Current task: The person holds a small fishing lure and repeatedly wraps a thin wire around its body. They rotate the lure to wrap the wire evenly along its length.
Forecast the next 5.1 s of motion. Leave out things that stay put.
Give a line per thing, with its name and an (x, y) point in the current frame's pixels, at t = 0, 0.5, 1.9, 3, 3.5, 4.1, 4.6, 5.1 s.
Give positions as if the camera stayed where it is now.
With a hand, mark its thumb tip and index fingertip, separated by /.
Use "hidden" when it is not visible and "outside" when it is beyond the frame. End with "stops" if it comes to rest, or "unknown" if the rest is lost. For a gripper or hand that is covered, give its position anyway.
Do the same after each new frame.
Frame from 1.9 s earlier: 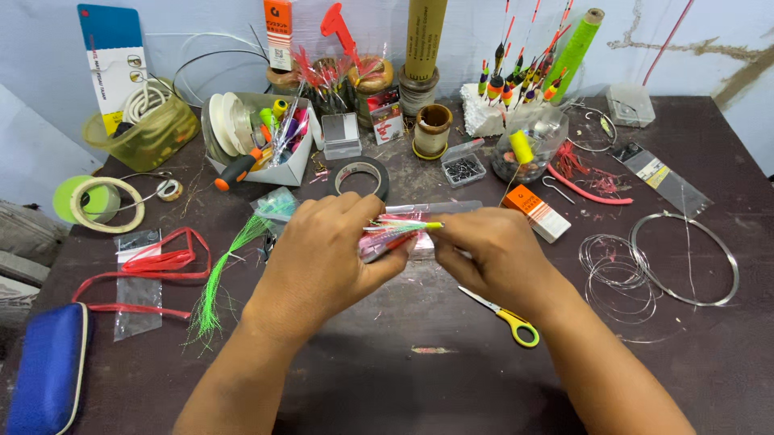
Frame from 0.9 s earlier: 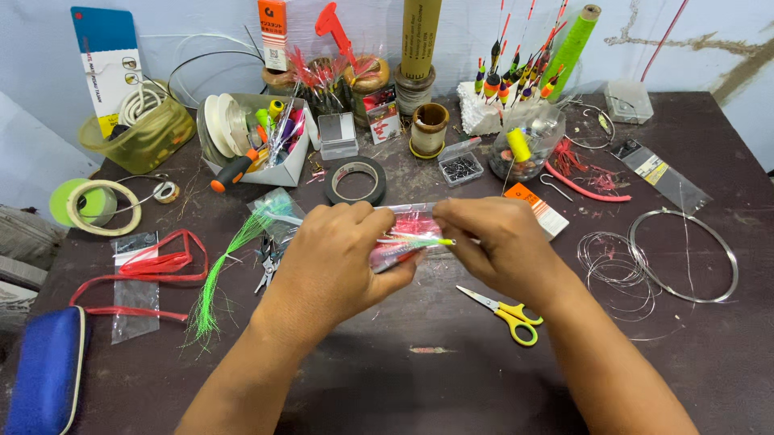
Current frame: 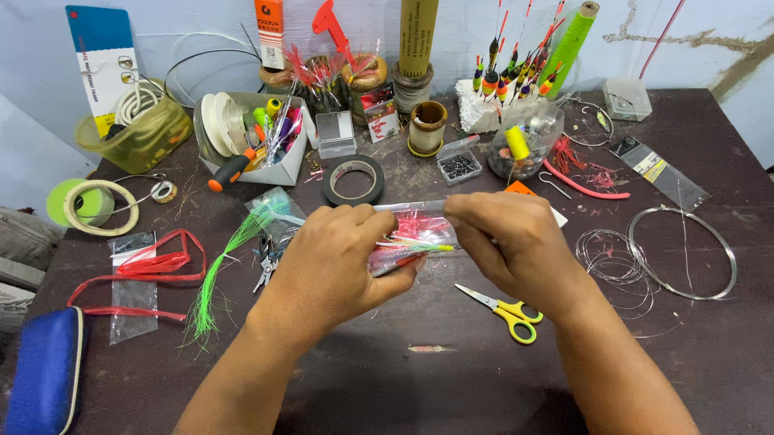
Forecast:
colorful tinsel fishing lure clamped in metal pliers: (409, 248) (393, 228) (409, 242) (410, 241) (413, 249) (394, 227) (410, 245) (412, 248)
thin yellow wrapping thread: (447, 227) (432, 240) (452, 234) (456, 234) (451, 227) (433, 239) (455, 227) (445, 229)
left hand: (418, 266)/(386, 241) (399, 250)/(368, 227) (416, 255)/(384, 235) (416, 250)/(384, 218) (415, 266)/(388, 221) (407, 243)/(370, 206) (413, 257)/(385, 220) (416, 260)/(383, 223)
right hand: (452, 220)/(446, 219) (451, 258)/(453, 271) (461, 243)/(460, 245) (461, 243)/(464, 240) (458, 220)/(450, 220) (446, 262)/(457, 276) (468, 225)/(466, 229) (447, 222)/(443, 225)

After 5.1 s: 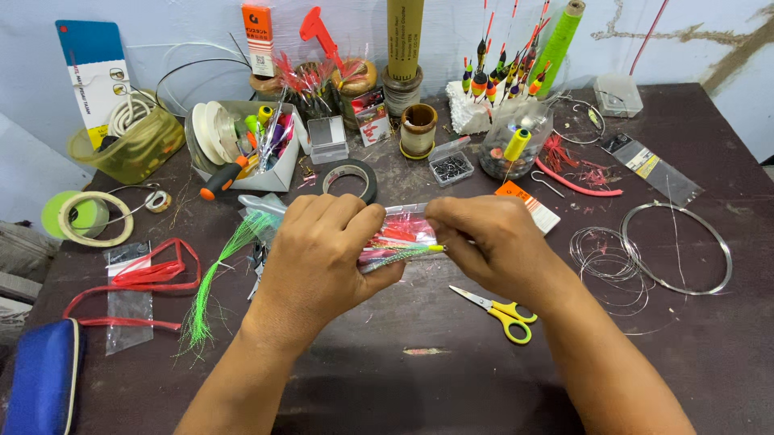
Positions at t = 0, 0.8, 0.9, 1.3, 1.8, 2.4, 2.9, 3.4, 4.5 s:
colorful tinsel fishing lure clamped in metal pliers: (402, 251) (394, 250) (390, 249) (383, 232) (398, 249) (379, 228) (391, 241) stops
thin yellow wrapping thread: (433, 232) (436, 228) (429, 227) (421, 241) (435, 230) (418, 238) (430, 228) stops
left hand: (406, 264)/(371, 228) (402, 261)/(368, 232) (399, 262)/(370, 230) (393, 244)/(359, 223) (403, 263)/(373, 237) (391, 245)/(353, 224) (400, 257)/(367, 235) stops
right hand: (434, 225)/(431, 228) (444, 227)/(438, 223) (435, 228)/(433, 227) (438, 266)/(444, 276) (442, 232)/(434, 228) (430, 258)/(437, 268) (438, 234)/(435, 229) (433, 217)/(429, 218) (441, 228)/(430, 227)

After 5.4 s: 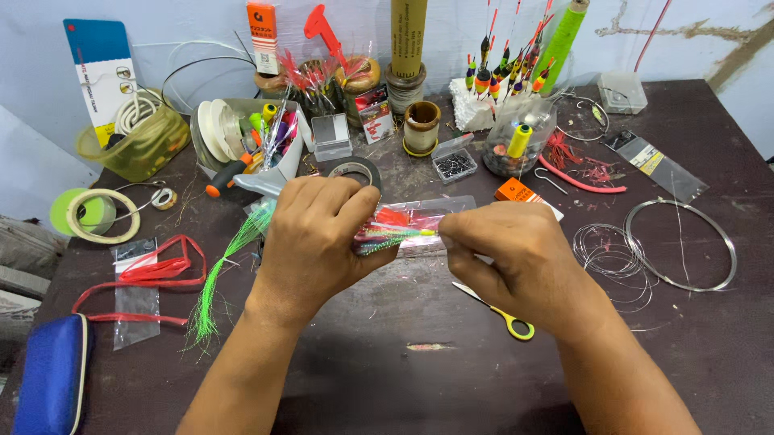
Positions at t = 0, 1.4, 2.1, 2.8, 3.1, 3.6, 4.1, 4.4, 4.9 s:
colorful tinsel fishing lure clamped in metal pliers: (394, 237) (394, 239) (391, 239) (380, 221) (389, 230) (396, 238) (395, 239) (391, 236) (378, 215)
thin yellow wrapping thread: (438, 231) (428, 223) (428, 220) (420, 228) (433, 224) (433, 222) (429, 223) (423, 224) (417, 219)
left hand: (410, 247)/(371, 203) (408, 227)/(375, 193) (415, 247)/(374, 197) (399, 235)/(362, 185) (409, 234)/(373, 190) (393, 216)/(379, 195) (393, 216)/(377, 196) (388, 210)/(379, 194) (396, 216)/(361, 190)
right hand: (449, 240)/(450, 247) (437, 221)/(429, 221) (437, 216)/(431, 217) (434, 253)/(443, 259) (446, 240)/(447, 246) (444, 217)/(437, 220) (435, 219)/(432, 224) (430, 225)/(420, 233) (429, 242)/(422, 247)

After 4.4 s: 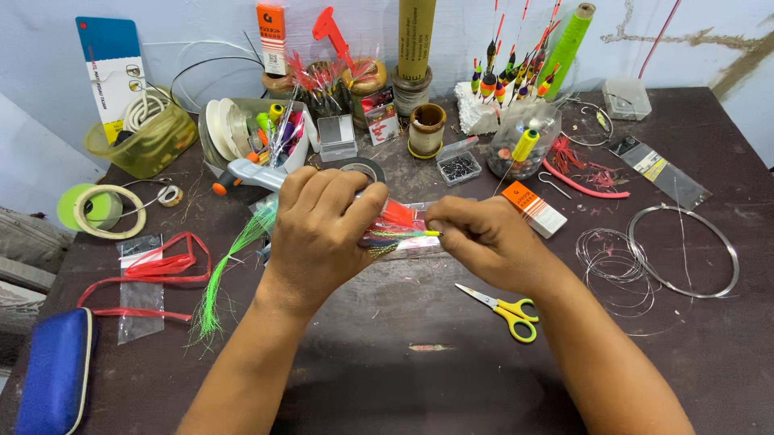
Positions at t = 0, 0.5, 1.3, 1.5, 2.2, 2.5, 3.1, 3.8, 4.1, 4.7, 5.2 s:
colorful tinsel fishing lure clamped in metal pliers: (398, 237) (385, 215) (401, 236) (401, 236) (389, 220) (396, 226) (406, 242) (389, 221) (395, 225) (407, 242) (393, 224)
thin yellow wrapping thread: (429, 225) (424, 220) (437, 219) (435, 220) (427, 223) (438, 223) (447, 224) (426, 227) (438, 224) (446, 223) (426, 225)
left hand: (395, 211)/(387, 195) (402, 217)/(368, 190) (416, 239)/(387, 201) (411, 237)/(387, 201) (404, 219)/(372, 190) (410, 222)/(380, 193) (424, 238)/(392, 201) (408, 218)/(373, 185) (412, 226)/(380, 187) (426, 238)/(394, 200) (414, 224)/(378, 191)
right hand: (436, 227)/(426, 234) (435, 243)/(428, 248) (448, 214)/(429, 216) (444, 215)/(430, 218) (431, 235)/(430, 247) (440, 240)/(455, 255) (454, 218)/(440, 223) (428, 243)/(432, 256) (442, 241)/(443, 253) (452, 215)/(441, 222) (427, 240)/(420, 245)

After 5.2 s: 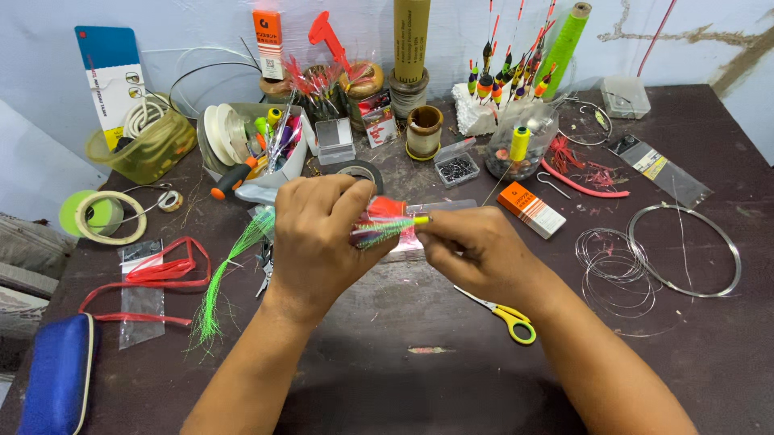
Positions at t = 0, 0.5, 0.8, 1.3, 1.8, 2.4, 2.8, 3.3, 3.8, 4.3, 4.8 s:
colorful tinsel fishing lure clamped in metal pliers: (388, 226) (395, 240) (399, 245) (381, 225) (390, 232) (397, 239) (383, 224) (393, 233) (401, 242) (391, 232) (399, 241)
thin yellow wrapping thread: (421, 227) (435, 230) (437, 227) (412, 226) (429, 230) (432, 224) (413, 229) (433, 229) (442, 222) (428, 233) (441, 227)
left hand: (409, 226)/(372, 193) (406, 258)/(385, 231) (409, 270)/(392, 238) (396, 248)/(377, 224) (402, 255)/(379, 230) (412, 263)/(393, 233) (400, 245)/(380, 221) (406, 256)/(387, 231) (414, 270)/(397, 237) (403, 256)/(383, 225) (412, 263)/(390, 233)
right hand: (422, 241)/(415, 246) (441, 237)/(435, 243) (444, 224)/(428, 226) (416, 242)/(400, 243) (437, 244)/(428, 251) (439, 222)/(423, 225) (415, 251)/(416, 260) (441, 242)/(437, 255) (451, 222)/(434, 222) (429, 250)/(442, 263) (448, 234)/(442, 241)

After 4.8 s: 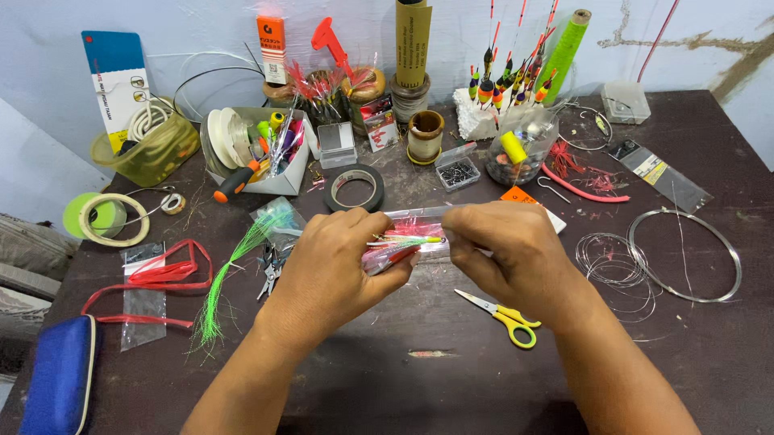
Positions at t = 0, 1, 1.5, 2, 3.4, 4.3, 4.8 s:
colorful tinsel fishing lure clamped in metal pliers: (400, 243) (391, 226) (390, 236) (379, 216) (398, 223) (394, 236) (391, 233)
thin yellow wrapping thread: (441, 228) (427, 225) (424, 225) (407, 211) (429, 226) (421, 243) (430, 264)
left hand: (412, 264)/(391, 235) (406, 246)/(383, 225) (403, 260)/(393, 239) (398, 236)/(385, 248) (391, 253)/(369, 219) (382, 270)/(364, 230) (381, 271)/(364, 232)
right hand: (449, 236)/(443, 243) (428, 241)/(444, 255) (430, 227)/(417, 233) (411, 231)/(427, 237) (441, 240)/(442, 253) (431, 274)/(448, 284) (460, 297)/(476, 318)

